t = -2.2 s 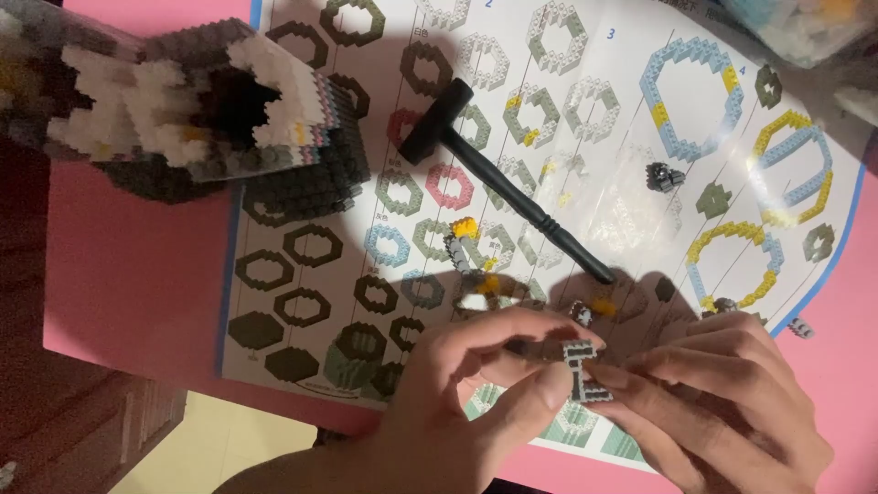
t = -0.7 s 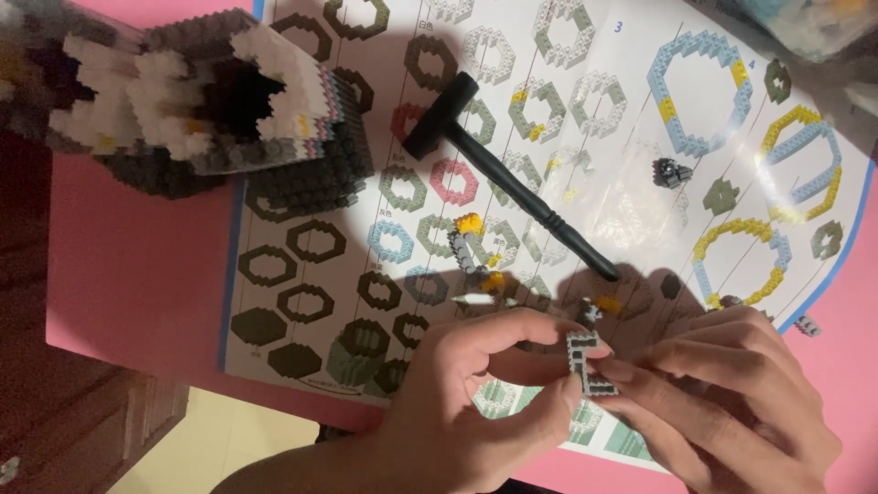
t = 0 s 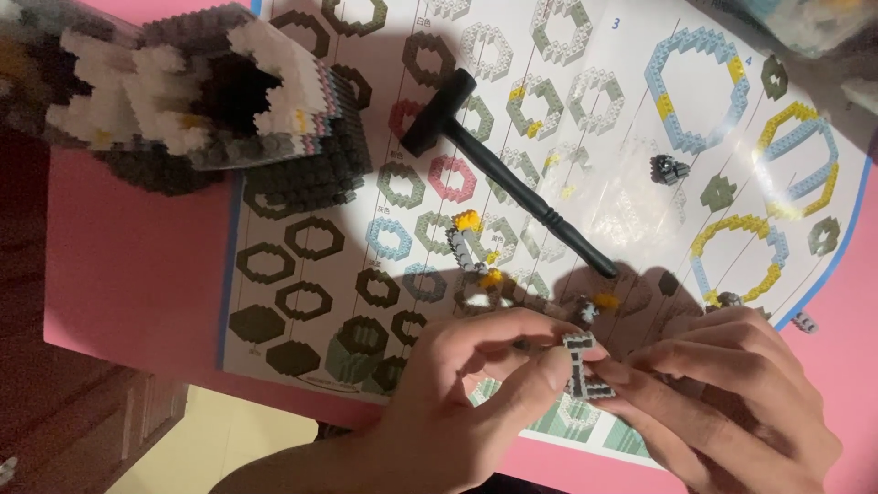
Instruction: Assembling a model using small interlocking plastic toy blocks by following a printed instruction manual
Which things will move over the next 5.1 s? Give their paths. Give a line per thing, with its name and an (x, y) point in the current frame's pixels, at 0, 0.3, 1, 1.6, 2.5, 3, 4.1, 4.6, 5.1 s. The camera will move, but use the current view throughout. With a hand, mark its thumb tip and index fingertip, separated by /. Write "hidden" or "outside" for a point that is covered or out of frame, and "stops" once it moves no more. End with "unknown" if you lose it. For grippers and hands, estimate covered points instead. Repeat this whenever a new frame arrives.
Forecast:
left hand: (557, 366)/(578, 359) (567, 391)/(588, 363) (567, 365)/(588, 361) (557, 381)/(589, 367) (564, 362)/(578, 380) (520, 350)/(553, 343) (575, 409)/(596, 376) (591, 424)/(603, 369) (554, 405)/(591, 368)

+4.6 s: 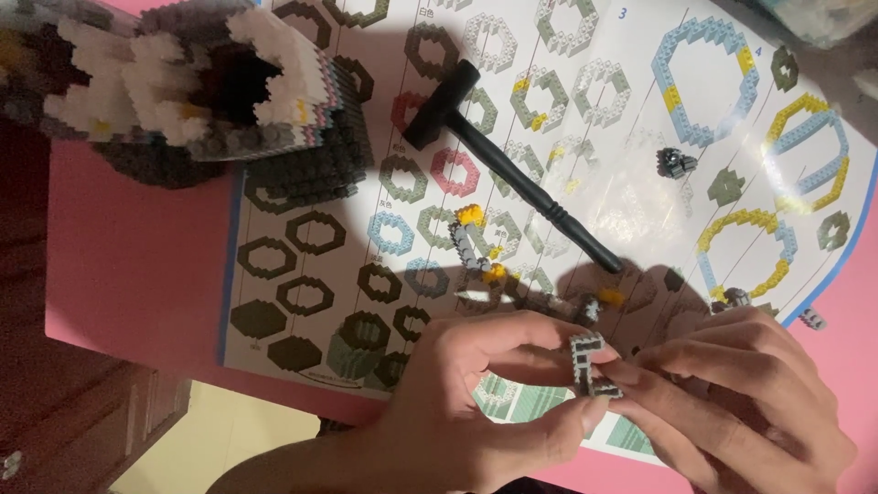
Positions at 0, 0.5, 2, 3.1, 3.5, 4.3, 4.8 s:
grey C-shaped block piece: (587, 368) (586, 368) (592, 425) (573, 473) (595, 432) (602, 391) (559, 380)
left hand: (594, 419)/(606, 363) (556, 399)/(594, 362) (560, 432)/(565, 397) outside/(560, 491) (570, 476)/(535, 386) (534, 402)/(530, 327) (520, 418)/(496, 328)
right hand: (605, 407)/(619, 377) (600, 402)/(621, 379) (574, 457)/(624, 406) outside/(619, 469) (593, 471)/(634, 420) (604, 420)/(662, 381) (563, 426)/(592, 360)

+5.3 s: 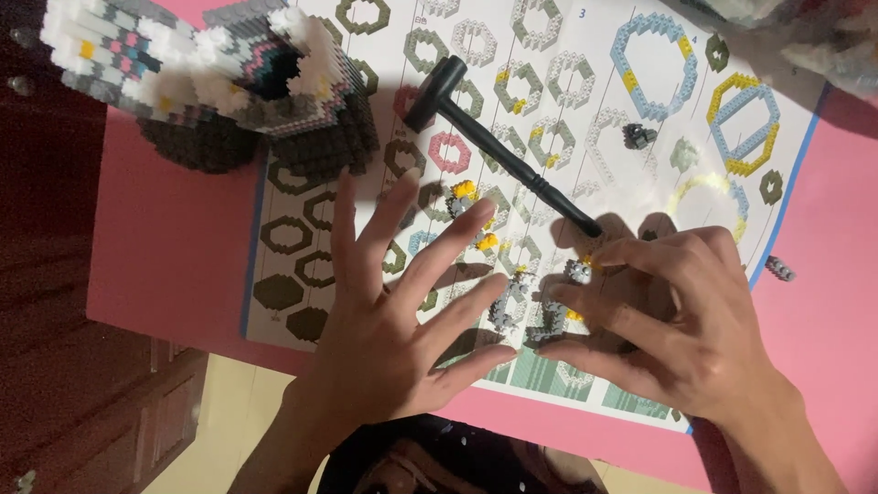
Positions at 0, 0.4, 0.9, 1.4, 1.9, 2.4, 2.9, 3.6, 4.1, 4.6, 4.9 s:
grey and white arched block piece: (506, 303) (506, 303) (499, 285) (498, 280) (484, 288) (502, 301) (519, 324) (497, 277) (510, 248) (520, 235) (519, 226)
grey block strip with yellow ends: (468, 217) (468, 217) (468, 217) (468, 217) (468, 217) (468, 217) (467, 226) (431, 246) (441, 245) (453, 249) (455, 236)
left hand: (514, 363)/(495, 288) (524, 363)/(506, 287) (514, 337)/(473, 256) (510, 322)/(472, 275) (506, 327)/(475, 267) (483, 297)/(454, 245) (496, 275)/(458, 172) (451, 266)/(412, 193) (461, 263)/(425, 178) (473, 266)/(448, 183) (476, 249)/(454, 171)
right hand: (556, 365)/(567, 295) (550, 392)/(564, 292) (526, 385)/(529, 277) (513, 375)/(511, 267) (502, 381)/(512, 267) (531, 311)/(546, 271) (538, 355)/(592, 296) (499, 338)/(538, 269) (499, 354)/(555, 261) (512, 305)/(532, 215) (516, 294)/(525, 210)

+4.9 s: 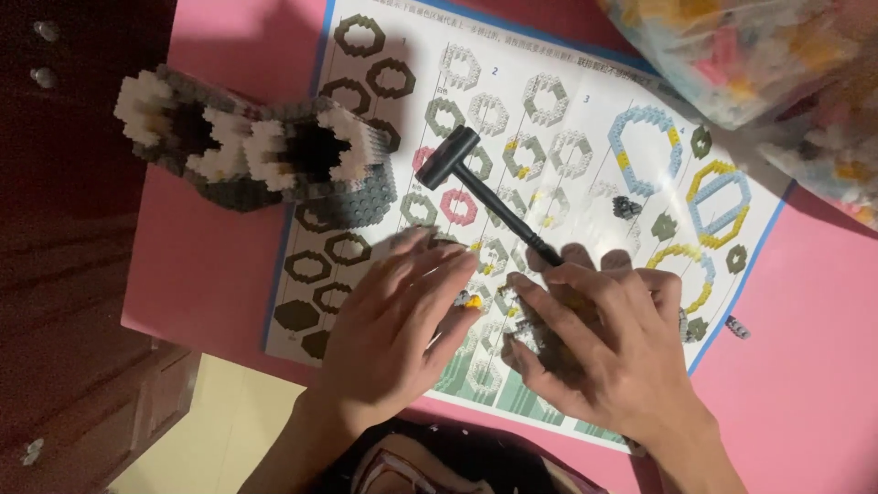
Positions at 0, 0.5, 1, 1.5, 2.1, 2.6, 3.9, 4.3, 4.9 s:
grey and white arched block piece: (520, 316) (522, 303) (528, 308) (555, 302) (548, 281) (549, 292) (572, 293) stops
grey block strip with yellow ends: (462, 292) (476, 289) (473, 288) hidden hidden (480, 281) hidden hidden hidden
left hand: (481, 310)/(469, 258) (499, 316)/(484, 248) (500, 315)/(482, 266) (542, 300)/(542, 268) (515, 291)/(517, 272) (525, 312)/(524, 288) (544, 308)/(524, 286) stops
right hand: (511, 348)/(526, 282) (514, 334)/(551, 290) (524, 331)/(578, 304) (545, 338)/(594, 294) (541, 336)/(588, 294) (542, 331)/(574, 283) (568, 332)/(611, 301) stops

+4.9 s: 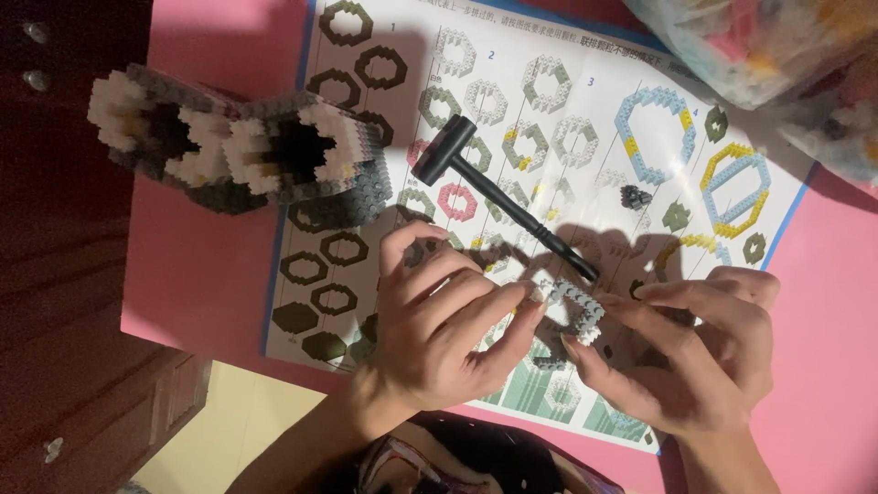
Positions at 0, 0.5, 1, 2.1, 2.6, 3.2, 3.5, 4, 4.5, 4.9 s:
grey and white arched block piece: (578, 299) (581, 300) (580, 313) (581, 310) (582, 311) (583, 311) (584, 317) (573, 351) (576, 351) (591, 359)
left hand: (541, 314)/(522, 293) (529, 331)/(526, 295) (536, 331)/(525, 301) (536, 335)/(527, 302) (534, 337)/(528, 306) (540, 342)/(534, 307) (540, 343)/(534, 309) (553, 362)/(546, 324) (561, 351)/(555, 338) (557, 367)/(557, 353)
right hand: (571, 338)/(619, 308) (575, 336)/(624, 307) (578, 344)/(630, 320) (577, 347)/(632, 316) (589, 340)/(633, 317) (597, 325)/(631, 301) (590, 334)/(635, 309) (571, 369)/(614, 345) (568, 366)/(603, 341) (574, 370)/(600, 327)

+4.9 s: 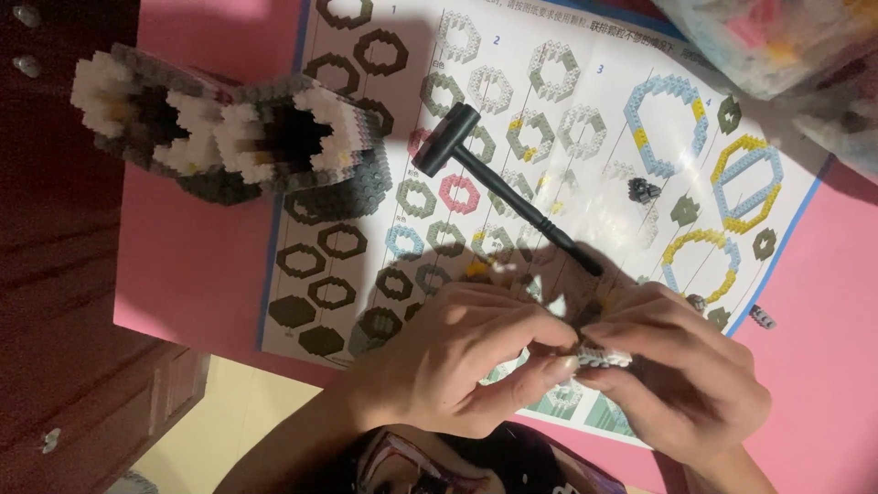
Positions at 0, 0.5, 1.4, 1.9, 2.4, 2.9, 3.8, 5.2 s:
grey and white arched block piece: (597, 358) (584, 346) (588, 369) (594, 402) (600, 370) (603, 385) (566, 403) (698, 284)
left hand: (562, 366)/(562, 352) (553, 348)/(553, 333) (566, 360)/(550, 353) (542, 338)/(518, 345) (561, 376)/(551, 322) (592, 391)/(571, 382) (562, 402)/(539, 401) (515, 317)/(529, 287)
right hand: (578, 368)/(606, 325) (590, 359)/(600, 337) (591, 376)/(601, 358) (598, 402)/(598, 387) (597, 374)/(610, 357) (607, 389)/(600, 381) (576, 408)/(579, 401) (710, 322)/(728, 316)

